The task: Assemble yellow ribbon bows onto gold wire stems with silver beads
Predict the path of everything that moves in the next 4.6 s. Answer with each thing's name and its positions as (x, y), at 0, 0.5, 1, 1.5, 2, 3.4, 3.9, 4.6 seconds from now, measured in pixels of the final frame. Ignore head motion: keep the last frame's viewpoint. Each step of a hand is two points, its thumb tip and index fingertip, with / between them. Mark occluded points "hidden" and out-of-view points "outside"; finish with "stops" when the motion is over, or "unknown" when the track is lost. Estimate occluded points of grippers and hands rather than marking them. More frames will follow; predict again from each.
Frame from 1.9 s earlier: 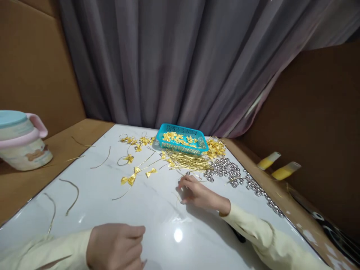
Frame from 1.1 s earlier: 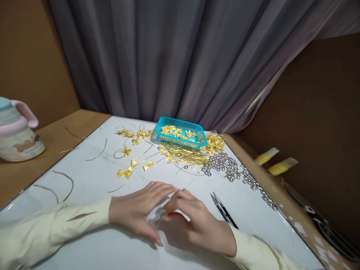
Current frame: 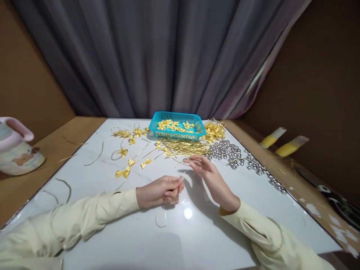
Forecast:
left hand: (185, 178)/(179, 191) (183, 187)/(175, 198) (179, 175)/(182, 180) (183, 183)/(186, 187) (183, 186)/(183, 190) (179, 180)/(179, 188) (181, 178)/(179, 187) (182, 177)/(179, 186)
right hand: (192, 165)/(188, 158) (186, 184)/(180, 186) (185, 183)/(187, 190) (188, 185)/(186, 191) (183, 180)/(184, 191) (184, 183)/(180, 191) (184, 182)/(181, 186) (186, 181)/(179, 185)

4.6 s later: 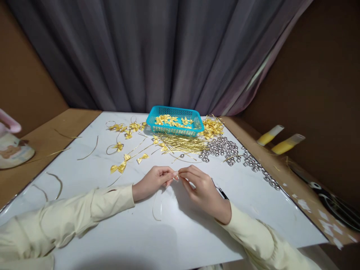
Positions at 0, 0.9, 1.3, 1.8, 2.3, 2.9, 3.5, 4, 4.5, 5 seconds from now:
left hand: (179, 173)/(176, 181) (176, 182)/(183, 177) (176, 182)/(181, 180) (178, 178)/(180, 181) (178, 175)/(180, 178) stops
right hand: (183, 177)/(176, 181) (184, 179)/(179, 183) (184, 179)/(179, 182) (186, 177)/(180, 179) (187, 176)/(182, 177) (186, 177)/(178, 178) (188, 177)/(181, 180) (192, 175)/(182, 175) (192, 179)/(184, 182) (195, 179)/(186, 182)

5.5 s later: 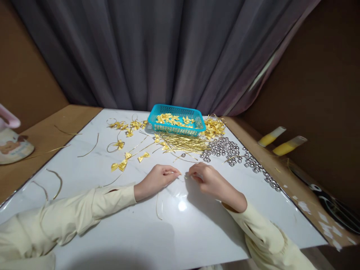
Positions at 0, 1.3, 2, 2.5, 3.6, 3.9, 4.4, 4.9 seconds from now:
thin gold wire stem: (163, 194) (163, 192) (163, 193) (163, 192) (173, 192) (182, 187) (187, 161) (184, 160)
left hand: (181, 174)/(182, 178) (180, 171)/(179, 174) (180, 173)/(179, 175) (181, 172)/(179, 175) (184, 226)/(194, 222) (190, 246)/(199, 233) (151, 147)/(151, 144) (162, 143)/(163, 147)
right hand: (198, 179)/(187, 178) (183, 177)/(180, 179) (188, 182)/(184, 186) (188, 181)/(185, 185) (176, 165)/(178, 172) (186, 164)/(180, 165) (194, 162)/(199, 168) (190, 160)/(192, 165)

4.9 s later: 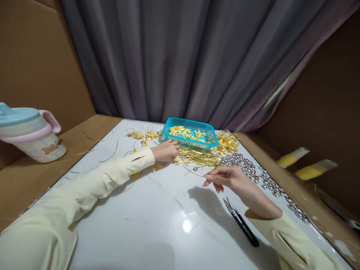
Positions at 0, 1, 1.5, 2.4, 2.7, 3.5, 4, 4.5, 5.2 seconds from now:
thin gold wire stem: (198, 175) (201, 193) (199, 203) (199, 206) stops
yellow ribbon bow: (177, 159) (195, 186) (192, 192) (192, 183) stops
left hand: (175, 155)/(175, 158) (197, 186)/(200, 182) (196, 192)/(194, 198) (194, 182)/(194, 191) stops
right hand: (205, 176)/(206, 181) (200, 191)/(195, 192) (198, 194)/(194, 199) (201, 195)/(198, 205) (202, 195)/(198, 206) (204, 197)/(201, 210) (203, 198)/(200, 211) (199, 196)/(199, 210) (199, 196)/(199, 210)

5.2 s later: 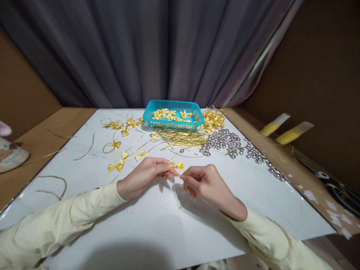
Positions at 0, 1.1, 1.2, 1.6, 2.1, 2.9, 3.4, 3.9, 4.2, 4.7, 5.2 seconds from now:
left hand: (177, 165)/(179, 173) (178, 165)/(178, 175) (178, 165)/(178, 175) (177, 166)/(177, 174) (176, 164)/(173, 176) (178, 165)/(173, 176) (178, 166)/(173, 176) (178, 166)/(172, 177) (179, 166)/(175, 177) (179, 167)/(171, 177) (179, 167)/(171, 178)
right hand: (183, 177)/(183, 190) (183, 177)/(181, 188) (182, 176)/(181, 187) (181, 174)/(181, 185) (181, 173)/(181, 183) (181, 172)/(183, 181) (182, 175)/(184, 183) stops

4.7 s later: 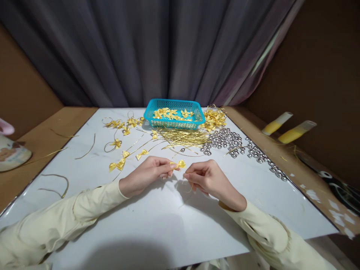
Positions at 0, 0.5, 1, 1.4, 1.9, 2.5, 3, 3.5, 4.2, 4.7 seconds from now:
thin gold wire stem: (186, 188) (186, 188) (185, 188) (186, 186) (188, 187) (186, 187) (186, 170) (183, 172) (181, 176) (179, 177)
yellow ribbon bow: (178, 165) (178, 165) (177, 165) (179, 161) (179, 164) (179, 164) (186, 160) (181, 162) (181, 167) (179, 168)
left hand: (180, 166)/(172, 176) (180, 166)/(172, 177) (178, 168)/(173, 180) (179, 165)/(175, 176) (178, 168)/(177, 176) (176, 169)/(176, 178) (178, 161)/(180, 156) (180, 168)/(183, 164) (178, 167)/(182, 170) (179, 167)/(181, 169)
right hand: (185, 175)/(186, 183) (184, 175)/(186, 184) (184, 176)/(184, 186) (183, 171)/(185, 181) (184, 175)/(185, 182) (183, 175)/(182, 182) (190, 167)/(187, 177) (187, 174)/(179, 169) (181, 173)/(179, 180) (179, 173)/(175, 183)

